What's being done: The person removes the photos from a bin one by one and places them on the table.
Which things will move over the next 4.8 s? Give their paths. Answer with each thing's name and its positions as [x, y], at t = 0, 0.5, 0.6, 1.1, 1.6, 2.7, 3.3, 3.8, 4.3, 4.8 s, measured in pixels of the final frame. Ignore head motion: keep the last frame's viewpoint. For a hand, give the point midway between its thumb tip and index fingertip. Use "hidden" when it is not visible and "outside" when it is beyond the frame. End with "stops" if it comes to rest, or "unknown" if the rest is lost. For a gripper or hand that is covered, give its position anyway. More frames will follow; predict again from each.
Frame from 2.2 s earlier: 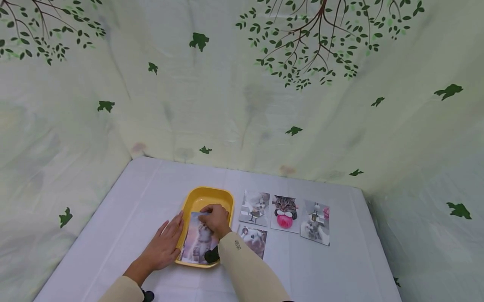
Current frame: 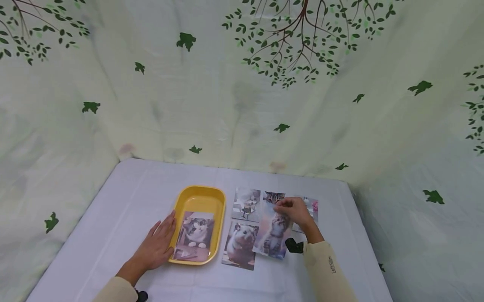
photo of a kitten against a pastel sky: [275, 232] [279, 254] [278, 254] [276, 253] [274, 245] stops
photo of a gray and white cat at a desk: [195, 237] [195, 237] [195, 237] [195, 237] [195, 237] [194, 237] [193, 237] [193, 237] [193, 236] [198, 217]
right hand: [268, 207] [267, 228] [266, 228] [264, 228] [250, 217] [185, 218] [186, 220] [184, 221] [183, 219] [189, 199]

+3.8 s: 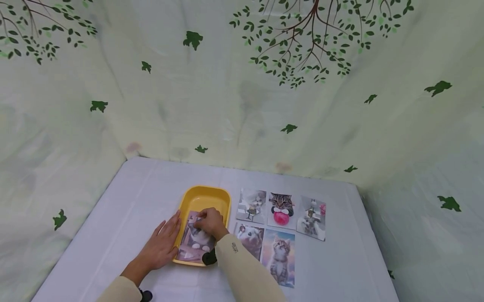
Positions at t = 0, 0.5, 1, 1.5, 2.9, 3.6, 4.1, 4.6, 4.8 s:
photo of a gray and white cat at a desk: [197, 237] [197, 237] [202, 218] [219, 194] [316, 258] [314, 264] [313, 264] stops
right hand: [188, 221] [187, 219] [194, 200] [215, 174] [306, 235] [298, 241] [299, 237] [258, 218] [225, 212]

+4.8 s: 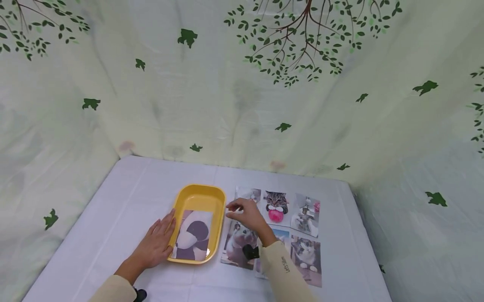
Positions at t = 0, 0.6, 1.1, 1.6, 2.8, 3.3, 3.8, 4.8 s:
photo of a panda: [194, 236] [194, 236] [192, 237] [192, 236] [196, 219] [215, 204] [267, 199] [349, 242]
right hand: [220, 211] [187, 212] [185, 214] [185, 214] [191, 196] [214, 183] [268, 176] [342, 218]

